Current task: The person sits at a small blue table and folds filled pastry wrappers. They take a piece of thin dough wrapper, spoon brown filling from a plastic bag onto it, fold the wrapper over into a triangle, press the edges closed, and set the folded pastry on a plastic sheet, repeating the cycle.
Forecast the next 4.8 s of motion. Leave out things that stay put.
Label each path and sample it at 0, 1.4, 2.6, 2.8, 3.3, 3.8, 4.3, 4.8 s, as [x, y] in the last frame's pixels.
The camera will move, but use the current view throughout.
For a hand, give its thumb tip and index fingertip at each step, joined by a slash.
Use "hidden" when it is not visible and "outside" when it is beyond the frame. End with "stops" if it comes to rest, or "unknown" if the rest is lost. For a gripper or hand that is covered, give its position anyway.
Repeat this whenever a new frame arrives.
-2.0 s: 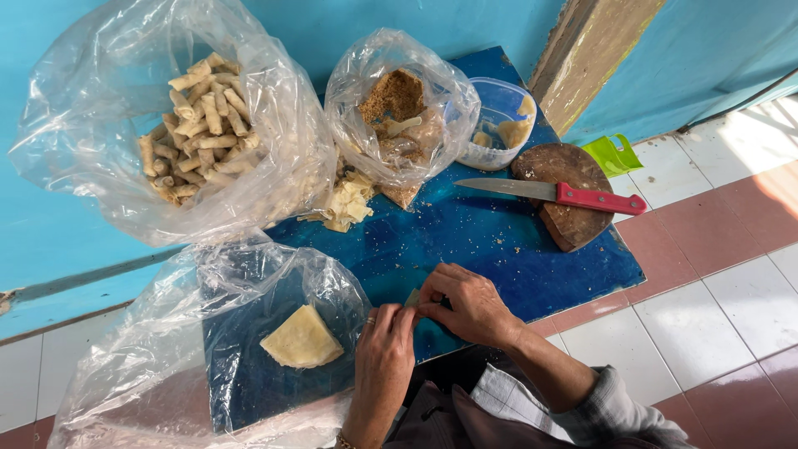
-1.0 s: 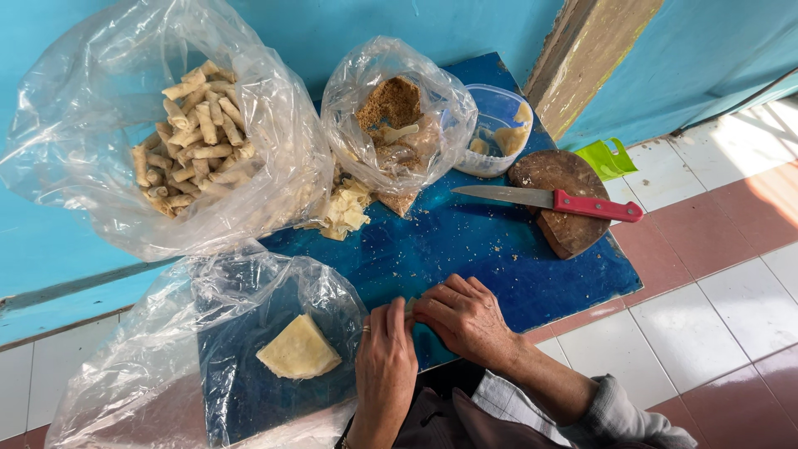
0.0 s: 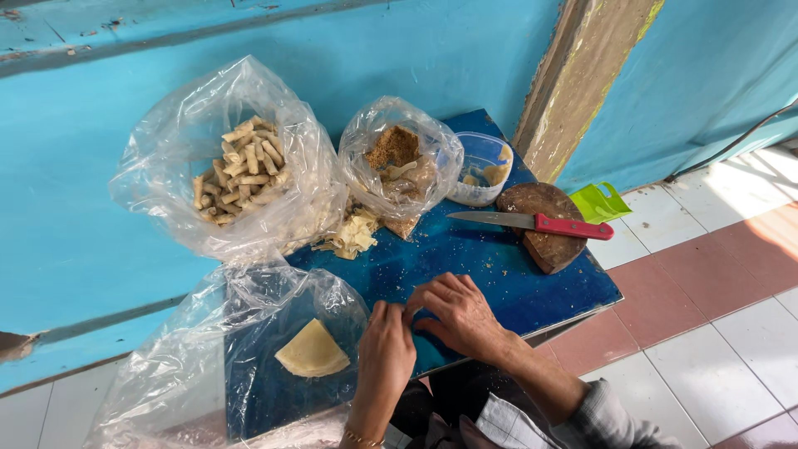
thin dough wrapper: hidden [305, 350] [402, 267] [414, 324] [428, 329] stops
left hand: [408, 314]/[403, 316] [314, 367]/[304, 360] [320, 363]/[312, 350] [380, 365]/[373, 349] [420, 363]/[414, 347] [426, 365]/[418, 348] stops
right hand: [418, 327]/[411, 305] [324, 355]/[328, 348] [420, 287]/[413, 278] [440, 348]/[424, 334] [484, 222]/[489, 186] [494, 217]/[490, 200] [499, 213]/[476, 192] [457, 328]/[427, 314]

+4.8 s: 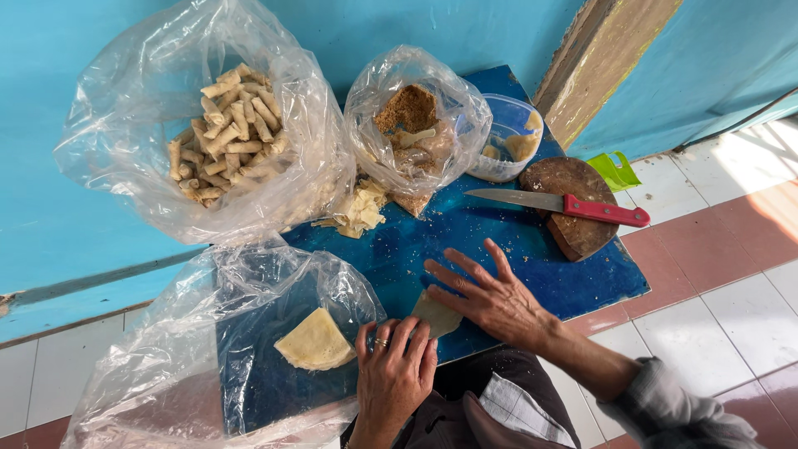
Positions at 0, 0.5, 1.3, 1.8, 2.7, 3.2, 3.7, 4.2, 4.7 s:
small pale plastic spoon: [416, 136] [416, 136] [416, 136] [416, 136] [423, 128] [430, 177] [444, 305] [444, 311] [451, 314]
left hand: [433, 343]/[425, 325] [434, 342]/[425, 324] [435, 342]/[427, 326] [437, 344]/[428, 326] [436, 345]/[429, 328] [414, 347]/[413, 332] [417, 326]/[408, 295] [414, 330]/[405, 301] [435, 327]/[427, 310]
right hand: [461, 306]/[430, 291] [463, 296]/[431, 282] [467, 307]/[438, 298] [466, 200]/[456, 188] [441, 131]/[440, 133] [457, 178]/[450, 184] [475, 307]/[466, 297] [483, 323]/[467, 305] [496, 324]/[482, 309]

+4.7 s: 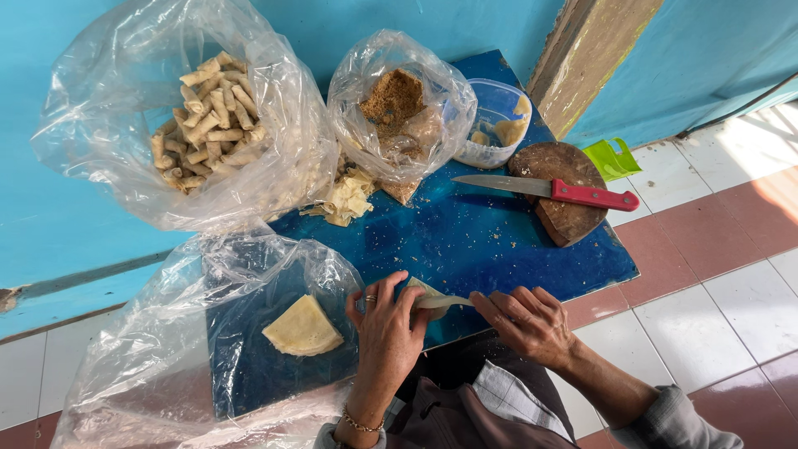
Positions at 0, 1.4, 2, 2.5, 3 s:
small pale plastic spoon: [443, 301] [412, 118] [395, 134] stops
left hand: [428, 314]/[420, 297] [403, 320]/[392, 313] [397, 312]/[393, 314] [410, 315]/[402, 295] [416, 332]/[417, 314]
right hand: [488, 310]/[474, 295] [450, 133]/[432, 115] [448, 307]/[452, 292] [443, 308]/[446, 291] [432, 330]/[427, 307]

